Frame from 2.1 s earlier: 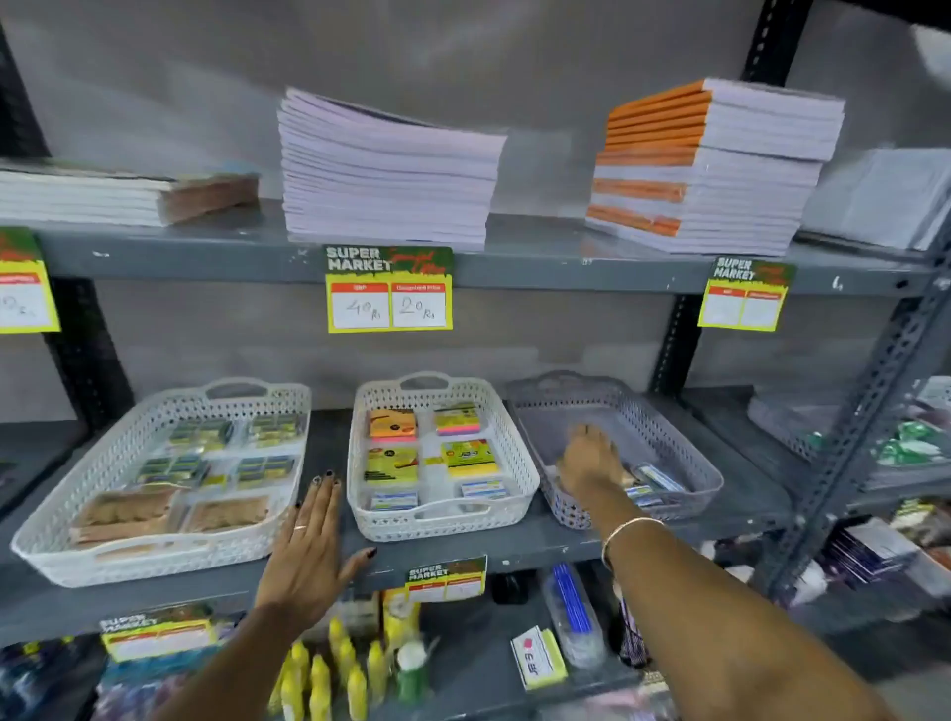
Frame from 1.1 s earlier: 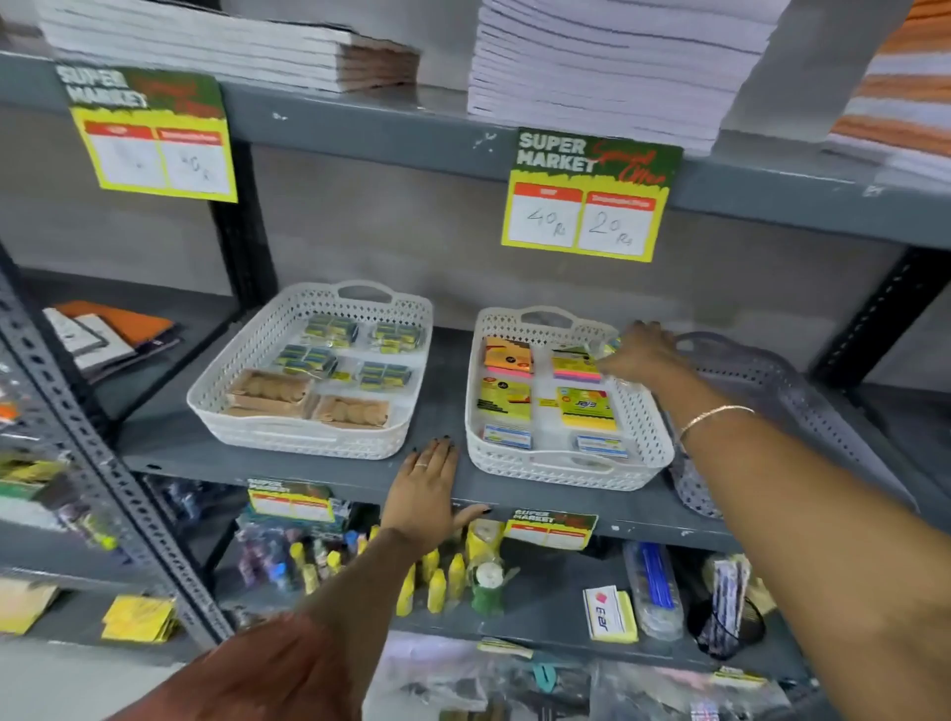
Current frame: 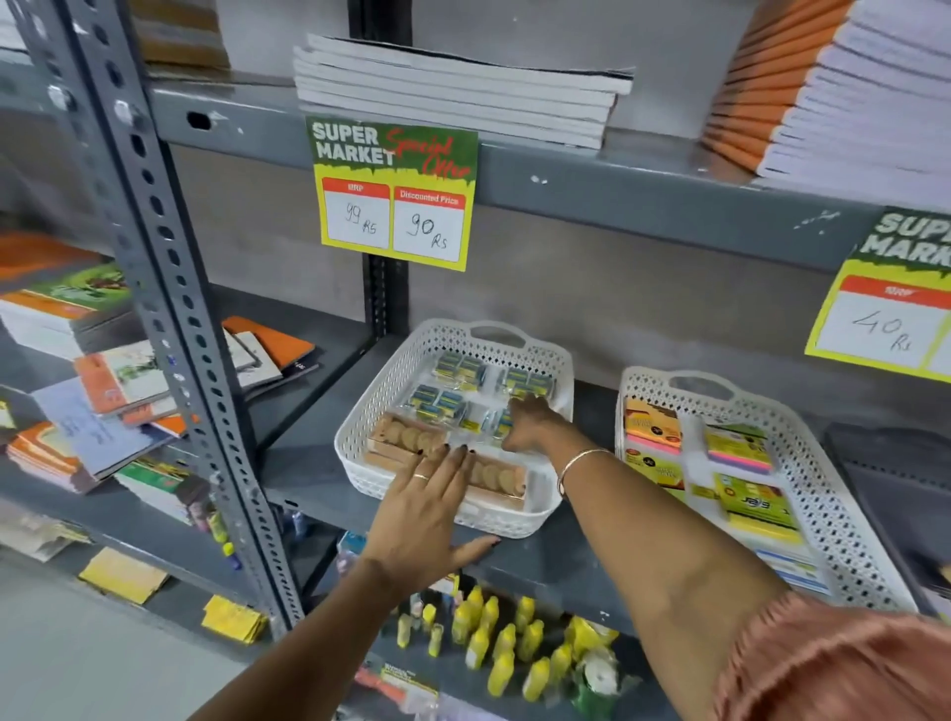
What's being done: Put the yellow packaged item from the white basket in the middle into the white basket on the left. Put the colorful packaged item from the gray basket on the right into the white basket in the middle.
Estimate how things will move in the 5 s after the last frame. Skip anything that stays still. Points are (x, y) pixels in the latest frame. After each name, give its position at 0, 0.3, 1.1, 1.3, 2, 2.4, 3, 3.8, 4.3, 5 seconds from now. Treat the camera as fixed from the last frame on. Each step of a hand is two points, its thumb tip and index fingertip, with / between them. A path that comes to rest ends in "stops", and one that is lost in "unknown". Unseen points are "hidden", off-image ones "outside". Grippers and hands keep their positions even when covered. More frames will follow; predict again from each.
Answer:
small green and yellow multipack: (504, 425) (526, 429) stops
tan pack of pale yellow discs: outside outside outside outside (683, 375) (485, 459) (519, 477) stops
pink and black sticky note pack: outside outside outside outside outside outside outside (926, 603) (915, 479) (646, 470)
left hand: (496, 518)/(452, 470) (511, 522)/(466, 452) (650, 613)/(576, 540) (654, 609)/(579, 544) (541, 525)/(499, 459) (475, 523)/(421, 459) (563, 526)/(506, 450) (639, 602)/(567, 546) (644, 603)/(573, 548) (637, 599)/(573, 551)
right hand: (508, 446)/(513, 408) (547, 402)/(558, 364) outside outside (637, 386)/(653, 374) (470, 472)/(494, 445) (587, 422)/(597, 391) (927, 601)/outside (872, 482)/outside (630, 466)/(676, 457)

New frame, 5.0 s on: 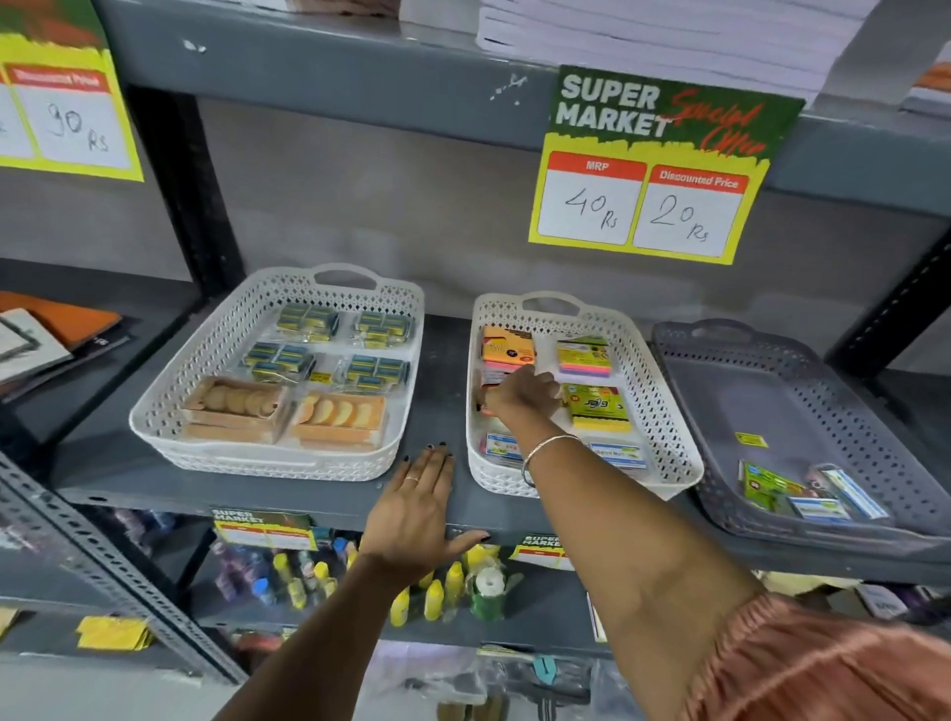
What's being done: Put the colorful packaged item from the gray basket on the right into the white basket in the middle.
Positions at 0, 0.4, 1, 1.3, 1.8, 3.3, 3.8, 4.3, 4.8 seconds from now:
small blue and white box: (817, 508) (817, 508) (722, 483) (681, 472) (608, 453) (625, 442) stops
green and yellow sticky note pack: (773, 486) (773, 486) (773, 486) (773, 486) (773, 486) (765, 449) (594, 394) (599, 401) (603, 404)
right hand: (485, 390)/(528, 375) (633, 357)/(655, 345) (771, 484)/(788, 475) (743, 408)/(749, 402) (591, 445)/(587, 411) (728, 460)/(748, 429) (585, 420)/(584, 374) (590, 410)/(592, 363) (798, 458)/(835, 454)

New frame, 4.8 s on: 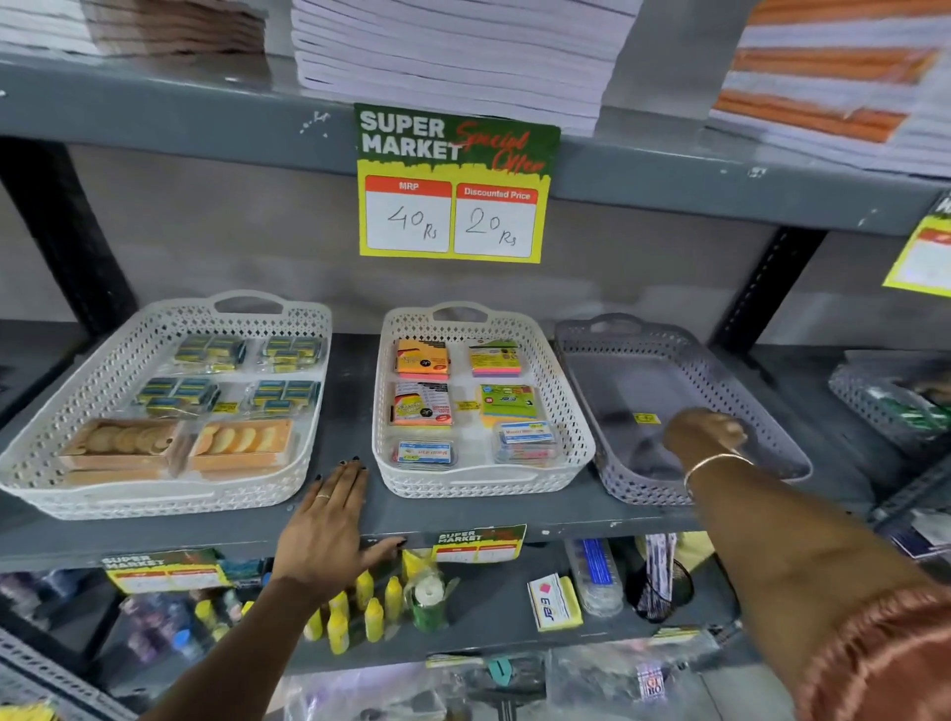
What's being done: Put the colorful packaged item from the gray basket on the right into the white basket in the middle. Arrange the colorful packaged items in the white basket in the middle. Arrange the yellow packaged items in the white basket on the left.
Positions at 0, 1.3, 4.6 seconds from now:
tan pack of brown discs: (123, 442) (123, 442) (147, 450)
left hand: (402, 518)/(350, 490) (400, 516)/(354, 499) (147, 485)/(179, 427)
right hand: (682, 429)/(713, 421) (413, 449)/(416, 419) (232, 471)/(231, 418)

